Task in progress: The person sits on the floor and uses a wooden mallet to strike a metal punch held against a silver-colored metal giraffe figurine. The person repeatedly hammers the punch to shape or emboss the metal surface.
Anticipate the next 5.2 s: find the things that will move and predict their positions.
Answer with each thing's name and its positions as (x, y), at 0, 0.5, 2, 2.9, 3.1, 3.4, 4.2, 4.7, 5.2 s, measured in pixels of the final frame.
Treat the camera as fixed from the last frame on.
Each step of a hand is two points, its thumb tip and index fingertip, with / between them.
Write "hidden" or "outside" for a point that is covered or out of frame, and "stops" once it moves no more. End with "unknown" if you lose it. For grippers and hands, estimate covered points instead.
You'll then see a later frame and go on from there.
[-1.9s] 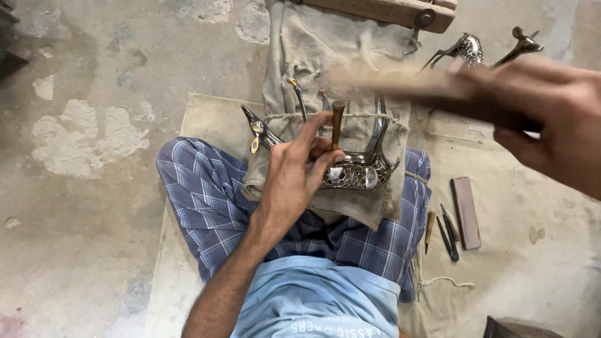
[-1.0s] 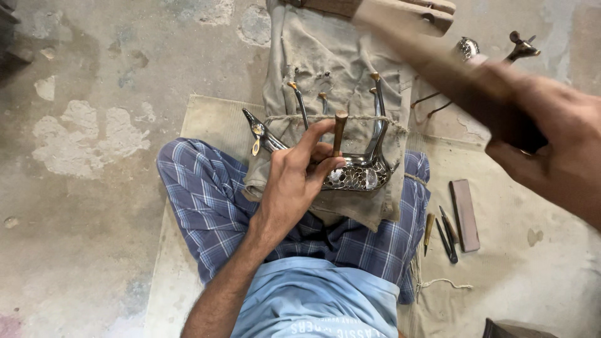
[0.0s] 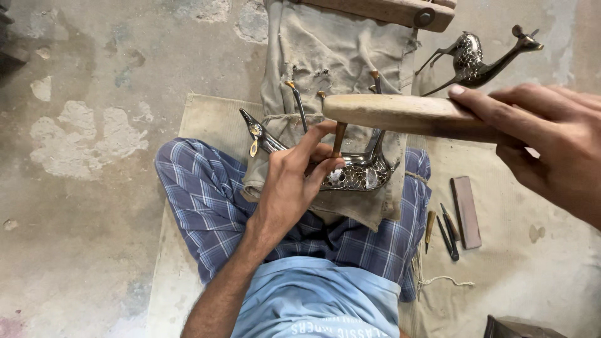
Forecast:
wooden mallet: (437, 116) (471, 72) (436, 136) (463, 104) (451, 121) (464, 113) (537, 190) (509, 112) (454, 127)
metal punch: (338, 141) (339, 138) (345, 145) (349, 143) (348, 142) (349, 142) (340, 138) (354, 140) (352, 141)
left hand: (340, 162)/(334, 123) (342, 163)/(337, 125) (338, 167)/(344, 128) (343, 167)/(347, 129) (341, 168)/(346, 130) (343, 167)/(347, 130) (341, 162)/(339, 123) (350, 165)/(354, 126) (349, 165)/(352, 129)
right hand: (497, 140)/(462, 82) (502, 129)/(490, 68) (487, 164)/(462, 119) (487, 157)/(500, 98) (489, 161)/(485, 108) (485, 169)/(491, 112) (484, 193)/(521, 178) (482, 171)/(502, 129) (502, 166)/(502, 104)

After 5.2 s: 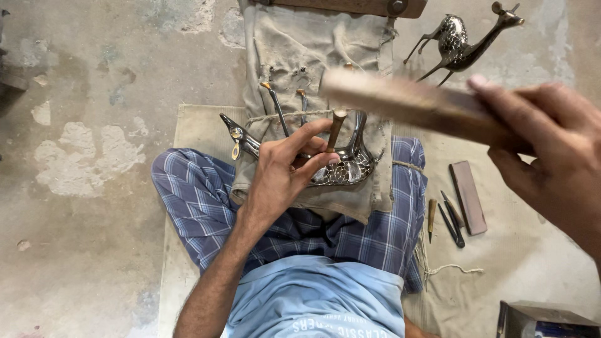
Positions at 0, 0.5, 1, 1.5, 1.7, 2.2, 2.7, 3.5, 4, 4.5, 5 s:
wooden mallet: (434, 109) (444, 85) (438, 112) (450, 89) (467, 64) (465, 63) (458, 79) (428, 118) (435, 93) (421, 117) (430, 124)
right hand: (489, 144)/(478, 79) (482, 138)/(479, 74) (497, 136)/(474, 79) (494, 138)/(471, 81) (488, 136)/(476, 71) (488, 135)/(479, 72) (484, 136)/(463, 87) (487, 133)/(470, 84) (483, 127)/(462, 77) (486, 132)/(472, 87) (500, 144)/(481, 100)

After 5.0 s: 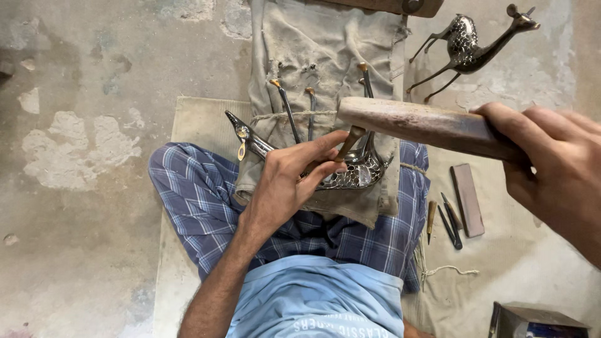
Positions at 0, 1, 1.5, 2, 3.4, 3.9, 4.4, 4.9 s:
wooden mallet: (441, 130) (455, 123) (460, 174) (449, 161) (502, 127) (533, 180) (471, 154) (458, 179)
metal punch: (347, 145) (350, 142) (356, 144) (366, 140) (367, 142) (366, 153) (380, 162) (380, 167)
left hand: (337, 168)/(343, 132) (339, 166)/(348, 129) (346, 164)/(357, 127) (354, 163)/(368, 125) (352, 164)/(368, 126) (351, 172)/(367, 141) (356, 177)/(383, 152) (354, 181)/(384, 160)
right hand: (513, 154)/(497, 108) (500, 164)/(487, 105) (473, 197)/(460, 151) (471, 193)/(466, 151) (496, 182)/(506, 129) (467, 202)/(485, 185) (432, 212)/(450, 197) (446, 203)/(469, 196)

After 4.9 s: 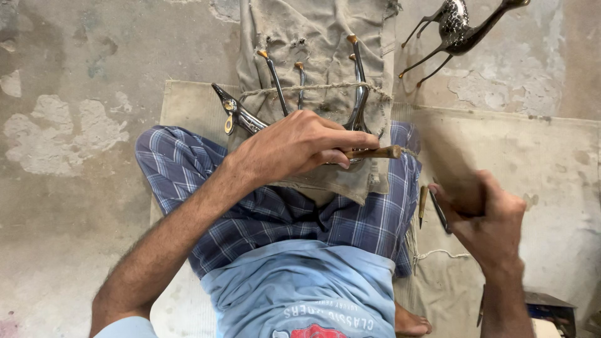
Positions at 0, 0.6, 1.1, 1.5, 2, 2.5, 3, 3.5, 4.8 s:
wooden mallet: (451, 167) (457, 164) (444, 165) (445, 172) (448, 172) (456, 176) (467, 176) (446, 176) (456, 171)
right hand: (439, 191)/(462, 184) (456, 189)/(480, 170) (469, 193)/(484, 171) (474, 195)/(491, 171) (465, 192)/(478, 172) (468, 191)/(484, 178) (472, 190)/(484, 180) (466, 195)/(484, 179) (468, 184)/(486, 180)

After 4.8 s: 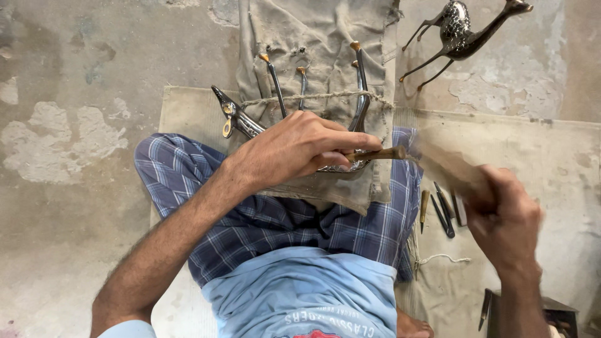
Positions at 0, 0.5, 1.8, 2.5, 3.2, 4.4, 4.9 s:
wooden mallet: (454, 174) (447, 166) (446, 174) (522, 177) (460, 183) (357, 136) (373, 77)
metal punch: (377, 155) (374, 152) (371, 155) (375, 158) (373, 161) (232, 105) (281, 138)
silver metal giraffe figurine: (325, 157) (325, 157) (325, 157) (325, 157) (325, 157) (327, 158) (343, 138)
left hand: (345, 169)/(380, 146) (343, 169)/(372, 146) (341, 170)/(370, 147) (338, 170)/(370, 151) (335, 171)/(372, 154) (251, 126)/(237, 95) (294, 162)/(289, 125)
right hand: (466, 187)/(484, 184) (463, 195)/(478, 177) (460, 192)/(476, 184) (460, 190)/(470, 185) (448, 198)/(462, 183) (359, 185)/(379, 144) (386, 136)/(393, 96)

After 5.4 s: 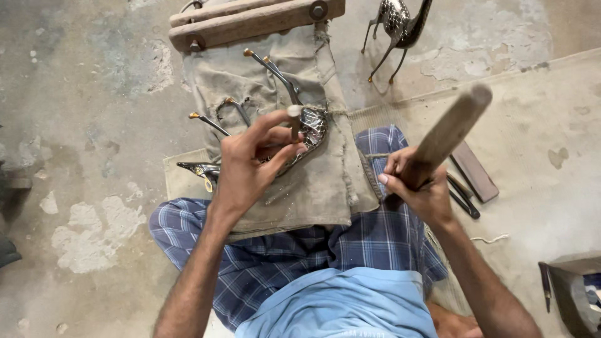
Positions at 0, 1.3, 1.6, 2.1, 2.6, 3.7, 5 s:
wooden mallet: (439, 143) (403, 152) (388, 147) (383, 157) (394, 159) (395, 150) (385, 160)
metal punch: (295, 125) (328, 132) (327, 129) (326, 138) stops
left hand: (301, 147)/(294, 109) (306, 145)/(328, 125) (308, 146)/(327, 125) (301, 140)/(330, 130) (301, 141)/(328, 128) stops
right hand: (384, 178)/(395, 169) (391, 171)/(418, 159) (394, 174)/(413, 162) (398, 177)/(413, 163) (402, 182)/(417, 166) stops

